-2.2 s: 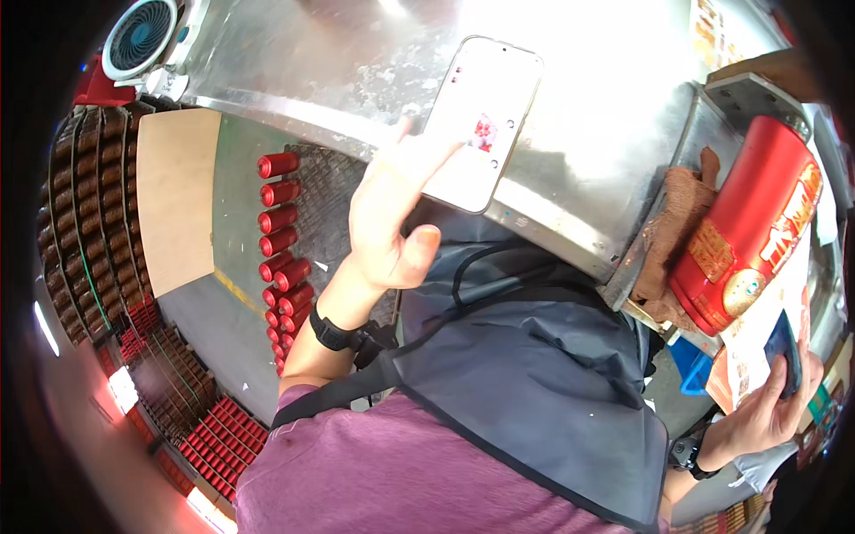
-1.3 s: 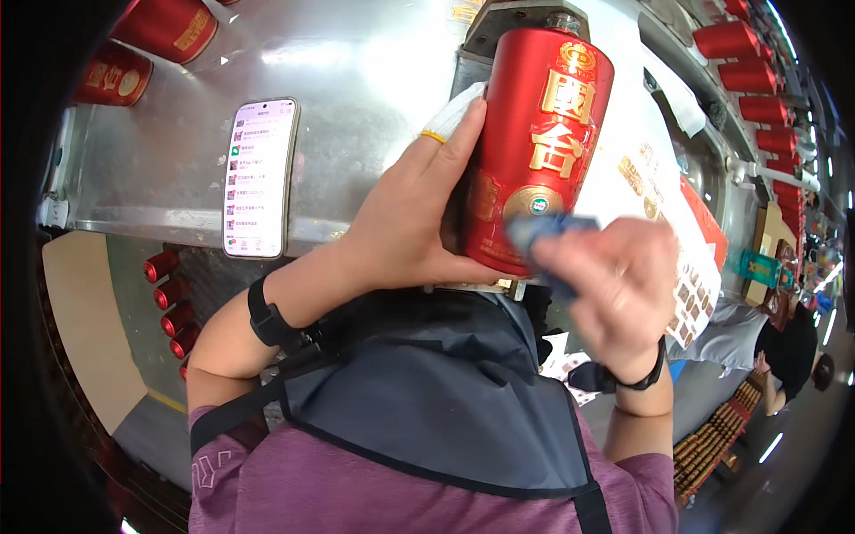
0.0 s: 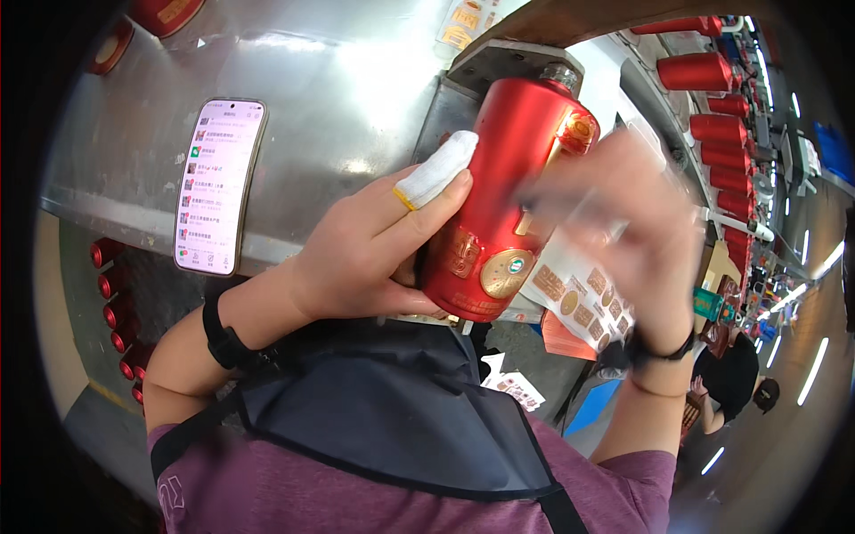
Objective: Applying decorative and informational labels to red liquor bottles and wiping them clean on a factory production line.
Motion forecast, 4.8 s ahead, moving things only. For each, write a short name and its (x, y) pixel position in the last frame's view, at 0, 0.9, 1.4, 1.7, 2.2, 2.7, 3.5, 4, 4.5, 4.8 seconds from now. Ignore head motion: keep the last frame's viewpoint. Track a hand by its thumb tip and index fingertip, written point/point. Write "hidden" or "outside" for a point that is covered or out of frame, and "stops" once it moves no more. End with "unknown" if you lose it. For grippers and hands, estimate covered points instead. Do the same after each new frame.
red liquor bottle with gold labels: (510, 194) (508, 196) (473, 181) (473, 172) (438, 155) (420, 145) (474, 172) (517, 185) (529, 187) (543, 177)
dark blue squeegee: (554, 207) (486, 355) (591, 188) (486, 355) (540, 251) (574, 249) (551, 307) (538, 290) (537, 285) (489, 329)
left hand: (450, 297)/(481, 180) (447, 296)/(485, 159) (419, 285)/(452, 151) (421, 276)/(476, 161) (408, 269)/(461, 187) (405, 273)/(437, 187) (426, 282)/(469, 135) (477, 294)/(534, 140) (477, 303)/(508, 147) (478, 265)/(512, 157)
right hand: (565, 219)/(557, 179) (554, 267)/(551, 245) (581, 225)/(582, 196) (507, 350)/(500, 343) (536, 262)/(553, 236) (561, 256)/(575, 239) (554, 321)/(562, 304) (540, 321)/(536, 290) (541, 328)/(528, 291) (525, 343)/(505, 308)

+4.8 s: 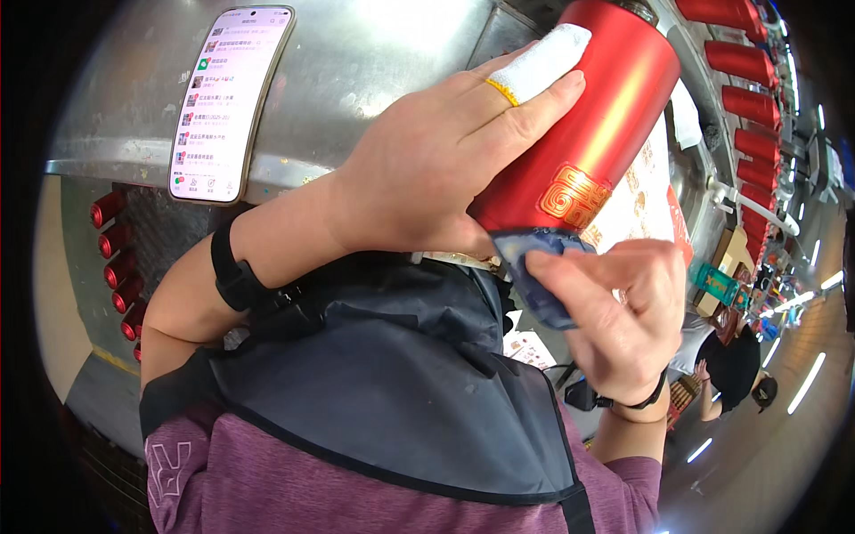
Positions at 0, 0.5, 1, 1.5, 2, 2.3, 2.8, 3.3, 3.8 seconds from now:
dark blue squeegee: (541, 270) (642, 248) (640, 258) (584, 266) (585, 235) (582, 218) (585, 221) (643, 254) (588, 219)
left hand: (518, 204)/(573, 81) (487, 197)/(536, 72) (492, 237)/(557, 63) (495, 234)/(565, 66) (509, 238)/(578, 77) (511, 234)/(576, 77) (520, 247)/(582, 83) (521, 240)/(577, 73) (508, 247)/(550, 49)
right hand: (578, 289)/(565, 244) (616, 256)/(631, 215) (623, 259)/(645, 235) (586, 280)/(593, 246) (588, 263)/(588, 215) (587, 263)/(593, 210) (590, 265)/(594, 207) (619, 266)/(644, 228) (593, 259)/(597, 216)

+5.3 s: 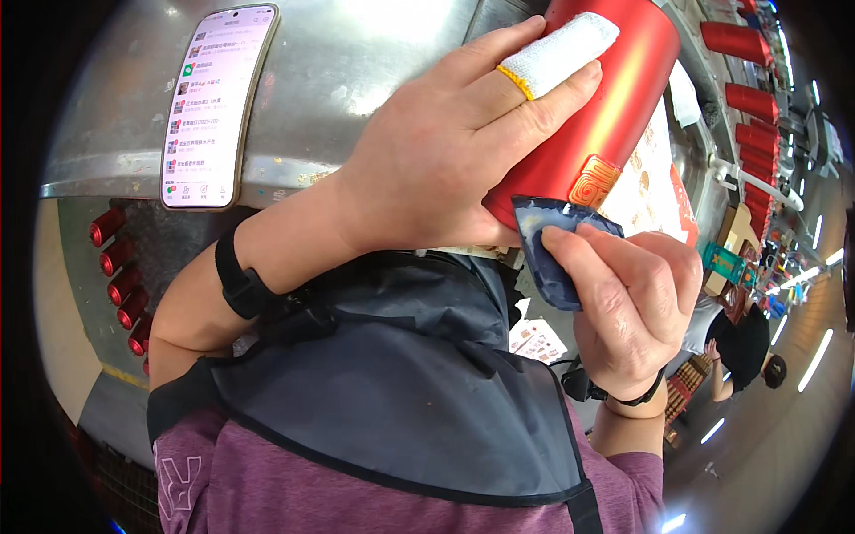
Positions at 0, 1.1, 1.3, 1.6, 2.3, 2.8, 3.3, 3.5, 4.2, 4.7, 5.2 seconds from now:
red liquor bottle with gold labels: (594, 113) (577, 111) (576, 107) (581, 114) (582, 105) (582, 107) (579, 112) (576, 109) (575, 117) (571, 103) (529, 91)
dark blue squeegee: (558, 243) (590, 230) (564, 247) (626, 263) (555, 240) (564, 235) (606, 213) (568, 275) (607, 237) (633, 233) (678, 195)
white backing sheet: hidden hidden hidden (671, 95) (671, 95) (671, 95) (671, 95) (671, 95) (671, 95) (671, 95) (598, 96)
left hand: (535, 174)/(586, 73) (487, 198)/(540, 58) (503, 221)/(553, 41) (504, 220)/(546, 45) (510, 219)/(548, 36) (508, 229)/(554, 34) (508, 231)/(548, 29) (503, 217)/(545, 35) (506, 221)/(558, 51) (494, 228)/(553, 98) (456, 198)/(510, 101)
right hand: (570, 293)/(563, 235) (604, 236)/(606, 193) (582, 262)/(581, 229) (614, 268)/(630, 241) (581, 272)/(583, 219) (597, 254)/(596, 203) (596, 240)/(609, 197) (574, 282)/(583, 244) (590, 244)/(609, 209) (634, 238)/(660, 186) (683, 157)/(668, 175)

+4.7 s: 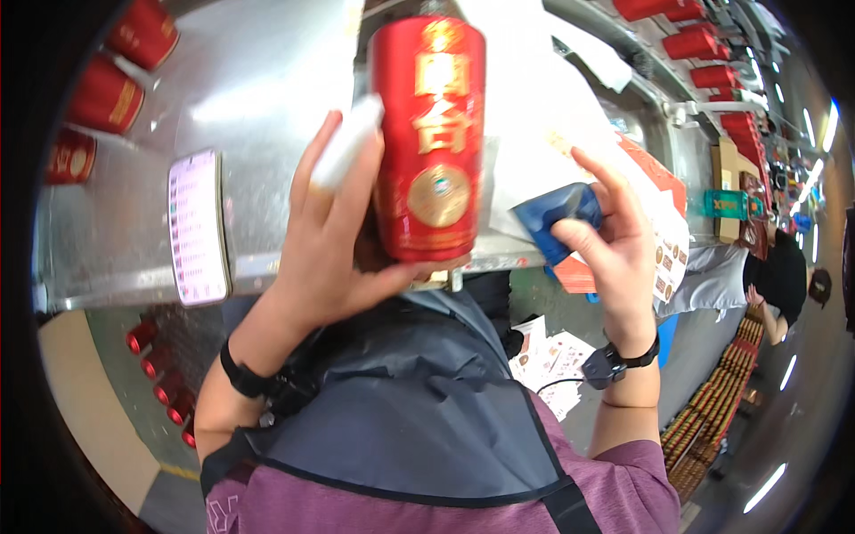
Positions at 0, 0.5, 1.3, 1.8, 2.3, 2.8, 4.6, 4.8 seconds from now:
red liquor bottle with gold labels: (429, 136) (394, 143) (372, 150) (379, 153) (380, 156) (385, 153) (423, 134) (423, 134)
dark blue squeegee: (556, 219) (637, 159) (631, 127) (661, 35) (563, 57) (547, 83) (732, 197) (745, 271)
white backing sheet: (518, 73) (521, 103) (588, 72) outside outside (523, 1) stops
thin gold decal strip: hidden (518, 121) (521, 122) outside (479, 18) (486, 14) hidden (734, 240)
left hand: (422, 263)/(395, 145) (390, 249)/(378, 160) (381, 256)/(344, 157) (381, 257)/(353, 164) (385, 259)/(358, 164) (385, 254)/(360, 161) (656, 183)/(690, 84) (684, 231)/(691, 177)
right hand: (557, 222)/(567, 162) (625, 120)/(620, 145) (619, 86)/(615, 88) outside (559, 30)/(566, 37) (530, 59)/(545, 62) (707, 134)/(700, 115) (713, 209)/(721, 188)

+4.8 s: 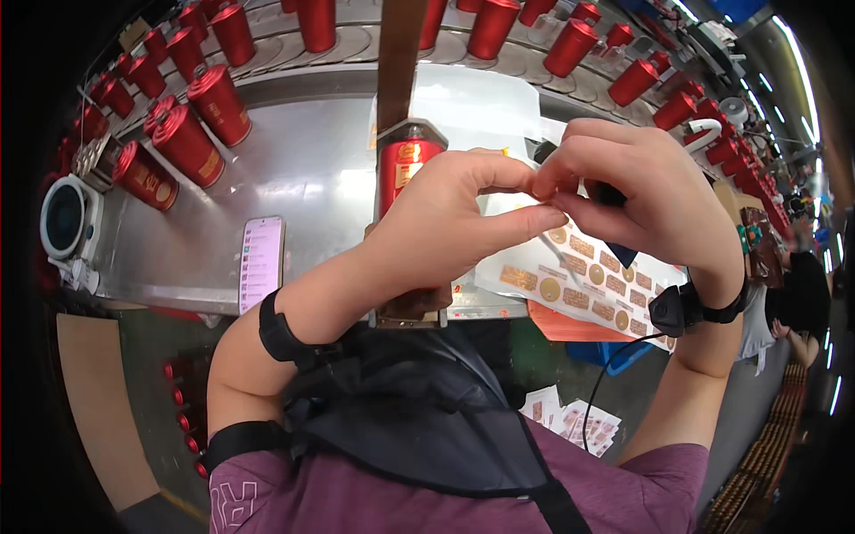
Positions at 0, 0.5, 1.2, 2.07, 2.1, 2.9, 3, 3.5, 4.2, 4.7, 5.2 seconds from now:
dark blue squeegee: (616, 234) (508, 326) (489, 333) (481, 325) (482, 325) (486, 324) stops
thin gold decal strip: (545, 200) (491, 224) (422, 288) (423, 278) (424, 278) (419, 279) (418, 279) (418, 278) (421, 278) (424, 275) (425, 272)
left hand: (550, 223)/(557, 190) (469, 248)/(473, 237) (393, 300)/(391, 293) (393, 284)/(393, 284) (393, 284)/(393, 284) (386, 282)/(387, 283) (385, 282)/(386, 282) (385, 279)/(387, 281) (392, 281)/(388, 283) (390, 281)/(385, 280) (400, 286)/(377, 230)
right hand: (565, 201)/(557, 183) (473, 287)/(465, 239) (445, 289)/(451, 291) (447, 280)/(453, 283) (447, 279)/(453, 283) (449, 279)/(455, 280) (448, 280)/(455, 281) (447, 278)/(455, 280) (447, 278)/(459, 280) (450, 275)/(462, 277) (453, 274)/(463, 276)

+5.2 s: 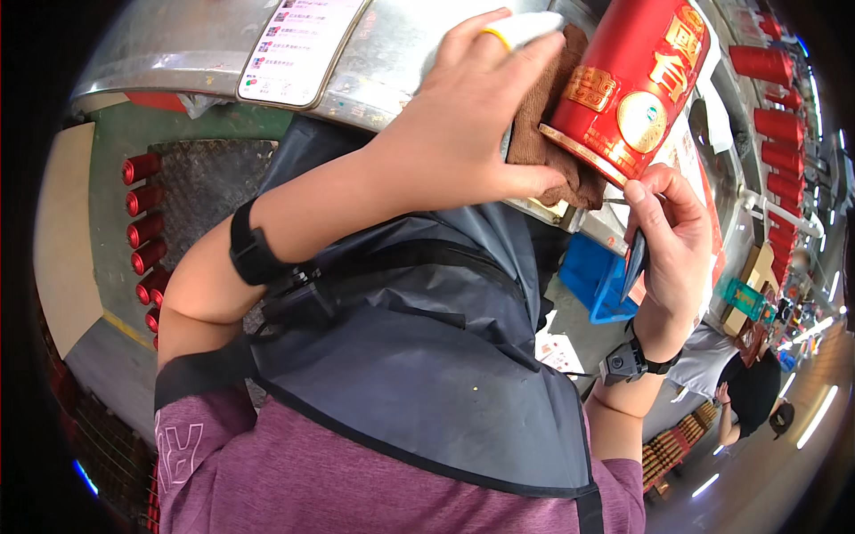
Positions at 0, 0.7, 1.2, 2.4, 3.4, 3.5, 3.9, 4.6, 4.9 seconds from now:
dark blue squeegee: (635, 264) (625, 249) (625, 247) (623, 244) (619, 243) stops
thin gold decal strip: (584, 154) (598, 162) (616, 178) (603, 167) (605, 178) (611, 183) (595, 164) (593, 169) (592, 171)
left hand: (539, 149)/(557, 58) (601, 188)/(586, 47) (594, 172)/(567, 57) (559, 136)/(575, 61) (520, 186)/(547, 168) (531, 192)/(564, 177) (486, 168)/(546, 159) (534, 196)/(579, 195) (514, 166)/(561, 173)
right hand: (626, 185)/(634, 195) (617, 185)/(617, 183) (621, 180)/(613, 165) (618, 182)/(613, 177) (608, 184)/(606, 186) (608, 184)/(606, 186) (606, 179)/(604, 184) (605, 178)/(602, 182) (602, 175)/(595, 180)

